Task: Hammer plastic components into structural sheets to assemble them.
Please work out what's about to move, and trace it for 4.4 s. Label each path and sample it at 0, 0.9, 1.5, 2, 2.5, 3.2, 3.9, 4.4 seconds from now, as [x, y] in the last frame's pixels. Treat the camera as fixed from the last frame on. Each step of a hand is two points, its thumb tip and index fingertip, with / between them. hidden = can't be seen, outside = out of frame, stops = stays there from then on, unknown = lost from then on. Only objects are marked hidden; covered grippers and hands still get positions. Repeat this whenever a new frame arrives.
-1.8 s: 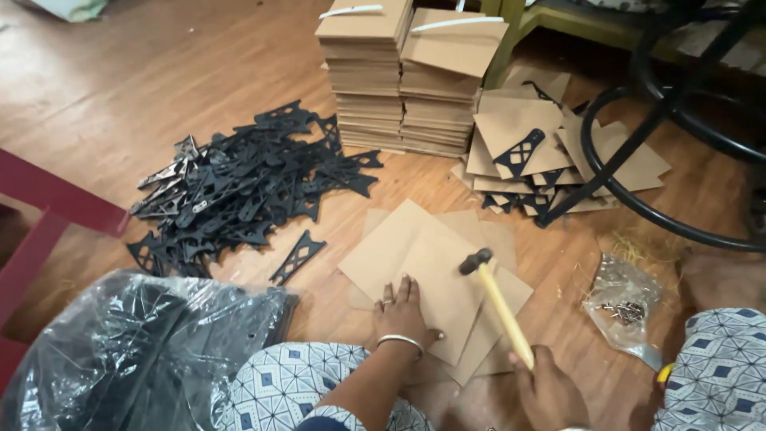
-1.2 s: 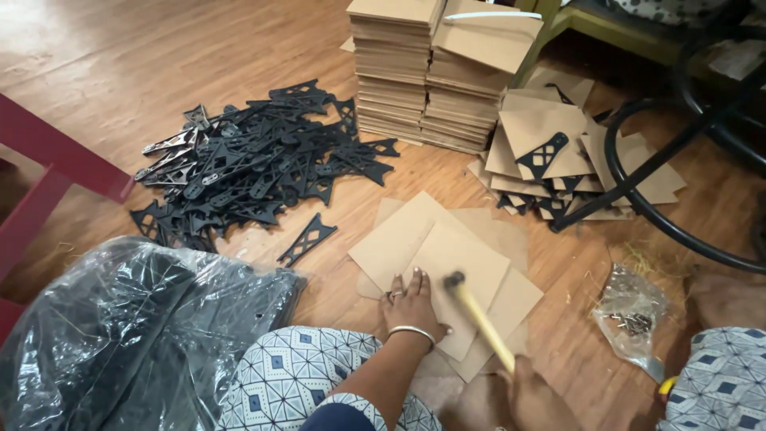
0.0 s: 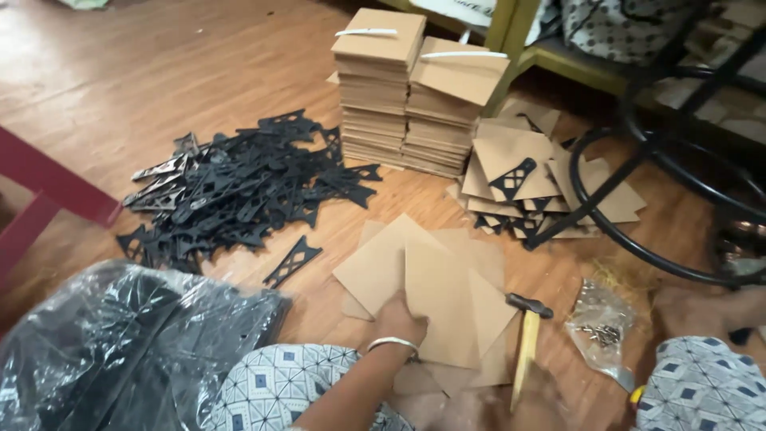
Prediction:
brown sheet with attached black bracket: [440, 299] [491, 165] stops
plain brown sheet: [457, 71] [457, 71] [457, 71] [444, 92] [437, 292] [428, 299] [449, 303] [449, 303]
black plastic lattice bracket: [292, 261] [292, 261] [292, 261] [292, 261] [292, 261] [412, 258] [445, 311] [428, 322]

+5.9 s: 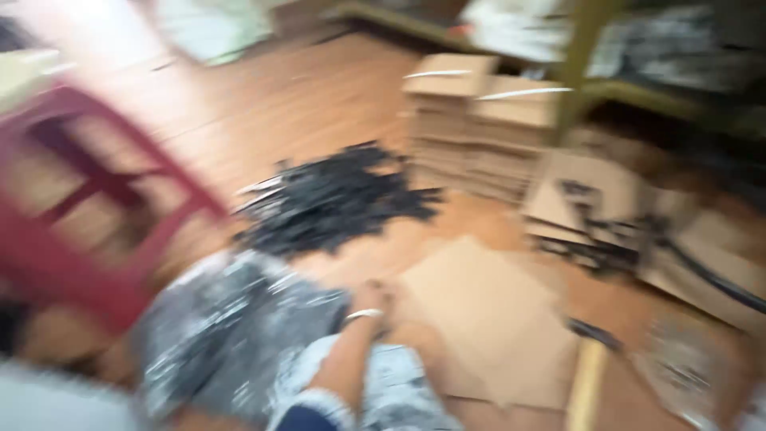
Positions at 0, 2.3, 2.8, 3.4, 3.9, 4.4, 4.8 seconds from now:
black plastic lattice bracket: hidden hidden hidden hidden [441, 298] [460, 295] [462, 319]
pile of black plastic brackets: [329, 201] [329, 201] [329, 201] [318, 200] [306, 217] [327, 212] [327, 212]

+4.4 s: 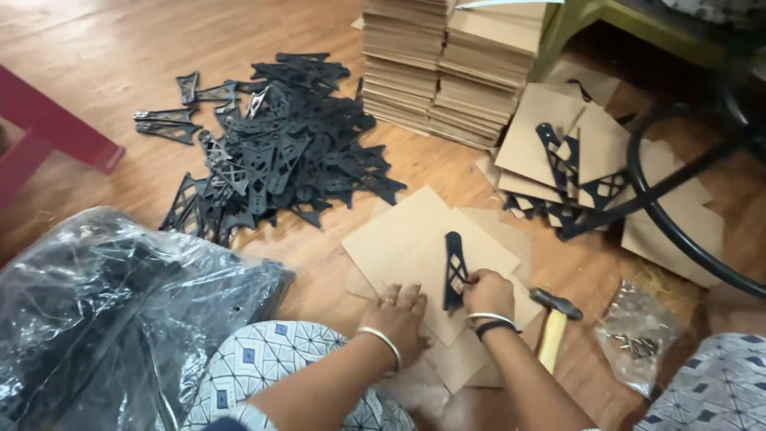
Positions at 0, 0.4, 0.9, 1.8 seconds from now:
black plastic lattice bracket: [455, 272] [454, 304] stops
left hand: [430, 344]/[417, 294] [420, 338]/[418, 296] [449, 310]/[435, 303] [444, 307]/[435, 300]
right hand: [457, 290]/[470, 288] [464, 321]/[471, 325] stops

